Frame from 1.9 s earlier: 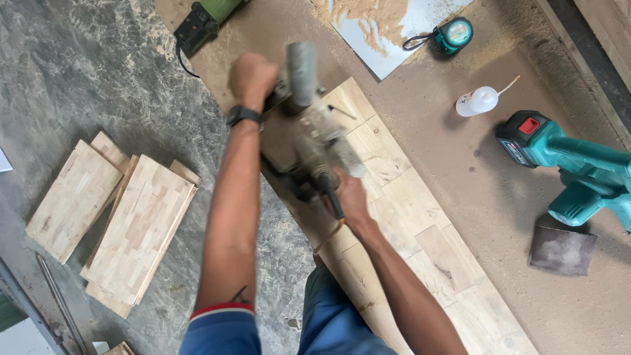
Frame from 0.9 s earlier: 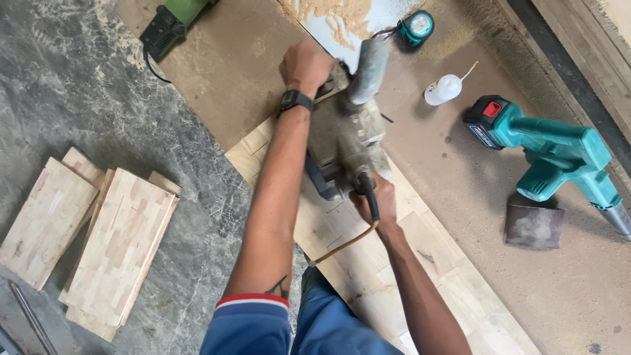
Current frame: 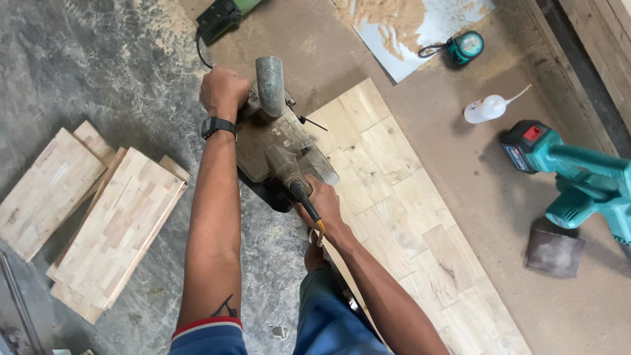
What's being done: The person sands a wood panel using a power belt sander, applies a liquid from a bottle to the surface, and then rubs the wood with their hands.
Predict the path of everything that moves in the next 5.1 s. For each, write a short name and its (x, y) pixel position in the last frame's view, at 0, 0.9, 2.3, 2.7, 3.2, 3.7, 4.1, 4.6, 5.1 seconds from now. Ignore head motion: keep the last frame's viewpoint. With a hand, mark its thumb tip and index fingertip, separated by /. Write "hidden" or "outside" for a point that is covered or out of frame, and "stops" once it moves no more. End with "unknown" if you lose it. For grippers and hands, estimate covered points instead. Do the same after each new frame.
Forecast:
grey power belt sander: (274, 148) (318, 223) (411, 147) (407, 160) (347, 181) (289, 171) (288, 175) (327, 238) (322, 206)
left hand: (234, 84)/(242, 92) (285, 163)/(290, 173) (406, 66)/(391, 67) (402, 86)/(393, 87) (324, 112)/(327, 118) (250, 107)/(257, 111) (244, 113)/(252, 113) (300, 174)/(307, 181) (288, 143)/(293, 153)
right hand: (297, 200)/(299, 193) (338, 276)/(344, 266) (413, 212)/(427, 208) (409, 219)/(414, 217) (354, 235)/(357, 222) (305, 225)/(307, 212) (305, 230)/(309, 217) (341, 295)/(346, 277) (336, 262)/(340, 251)

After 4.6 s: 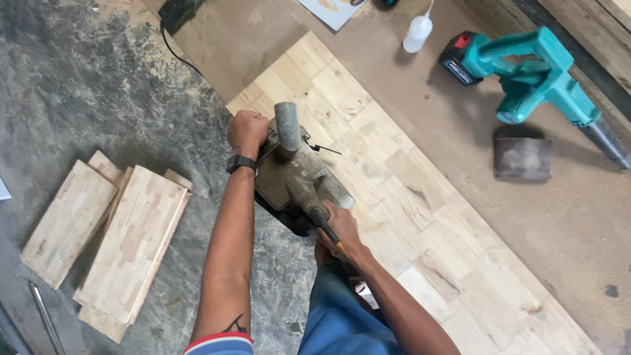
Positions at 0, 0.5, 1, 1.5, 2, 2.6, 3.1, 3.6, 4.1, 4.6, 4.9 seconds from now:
grey power belt sander: (294, 177) (281, 145) (294, 158) (318, 174) (345, 122) (382, 110) (350, 132) (295, 151) (247, 127) (268, 145) (307, 190)
left hand: (260, 122)/(266, 128) (242, 94)/(247, 101) (255, 106)/(261, 110) (279, 123)/(283, 127) (313, 65)/(306, 72) (352, 51)/(349, 52) (321, 76)/(315, 81) (260, 98)/(262, 99) (201, 82)/(196, 86) (223, 97)/(222, 106) (266, 138)/(271, 142)
right hand: (314, 229)/(319, 214) (302, 194)/(306, 185) (318, 207)/(321, 196) (343, 225)/(344, 206) (369, 175)/(369, 165) (397, 167)/(405, 160) (369, 185)/(371, 177) (320, 201)/(321, 190) (277, 169)/(274, 162) (290, 177)/(298, 182) (333, 238)/(337, 227)

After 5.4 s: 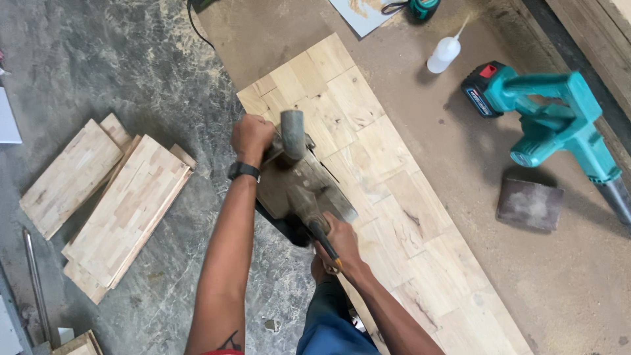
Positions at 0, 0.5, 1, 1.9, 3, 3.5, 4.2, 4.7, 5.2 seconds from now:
grey power belt sander: (296, 187) (256, 113) (251, 90) (332, 51) (297, 85) (254, 105) (269, 150) (309, 175) (363, 159)
left hand: (265, 128)/(271, 129) (215, 58)/(221, 65) (213, 38)/(218, 39) outside (272, 24)/(267, 25) (219, 51)/(216, 56) (234, 90)/(242, 96) (280, 113)/(283, 116) (340, 94)/(340, 99)
right hand: (315, 242)/(320, 227) (273, 164)/(276, 149) (276, 124)/(265, 118) (340, 105)/(346, 95) (308, 136)/(311, 129) (274, 147)/(270, 141) (287, 199)/(291, 188) (322, 227)/(327, 215) (375, 211)/(375, 209)

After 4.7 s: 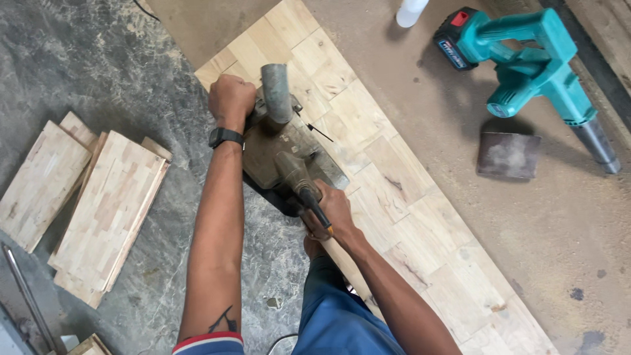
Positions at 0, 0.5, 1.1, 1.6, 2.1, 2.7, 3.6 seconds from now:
grey power belt sander: (286, 154) (339, 130) (380, 127) (346, 147) (287, 162) (253, 133) (345, 57)
left hand: (245, 90)/(250, 93) (308, 61)/(308, 67) (363, 51)/(353, 48) (320, 78)/(317, 79) (254, 97)/(259, 96) (208, 69)/(213, 72) outside
right hand: (305, 205)/(310, 193) (357, 183)/(357, 180) (389, 191)/(402, 184) (357, 198)/(358, 201) (302, 221)/(306, 205) (279, 183)/(281, 167) (369, 118)/(377, 108)

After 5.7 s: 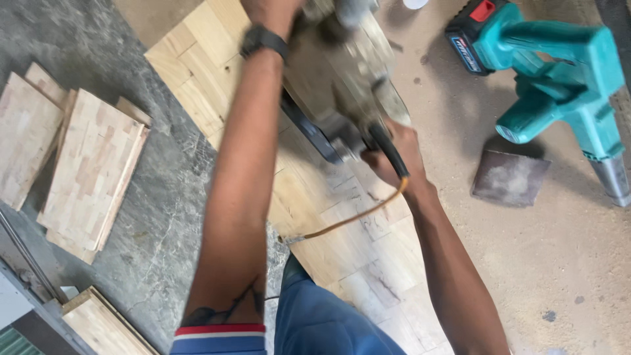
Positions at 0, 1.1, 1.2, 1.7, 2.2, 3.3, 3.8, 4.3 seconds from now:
grey power belt sander: (340, 77) (295, 193) (279, 193) (236, 186) (301, 197) (320, 214) (276, 207) (265, 229)
right hand: (365, 154)/(374, 145) (312, 248)/(317, 233) (300, 245)/(301, 229) (263, 243)/(263, 224) (315, 252)/(323, 235) (329, 272)/(330, 263) (299, 265)/(301, 239) (275, 279)/(280, 269)

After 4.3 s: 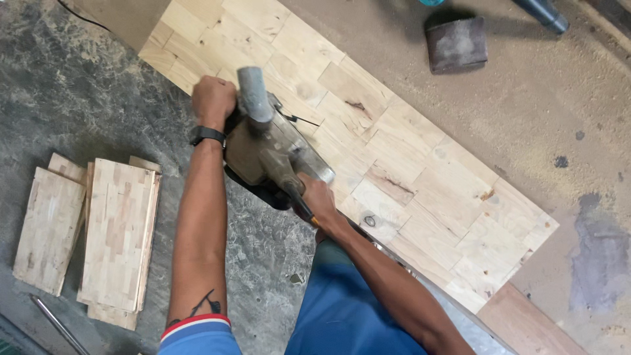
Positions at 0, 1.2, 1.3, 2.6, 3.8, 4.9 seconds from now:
grey power belt sander: (268, 153) (299, 190) (305, 190) (409, 114) (275, 156) (363, 229)
left hand: (227, 87)/(231, 89) (254, 130)/(259, 136) (259, 131)/(264, 136) (382, 45)/(373, 52) (220, 99)/(224, 102) (318, 176)/(322, 177)
right hand: (291, 195)/(293, 188) (326, 237)/(328, 219) (331, 235)/(334, 219) (432, 171)/(441, 163) (307, 203)/(304, 181) (389, 274)/(389, 251)

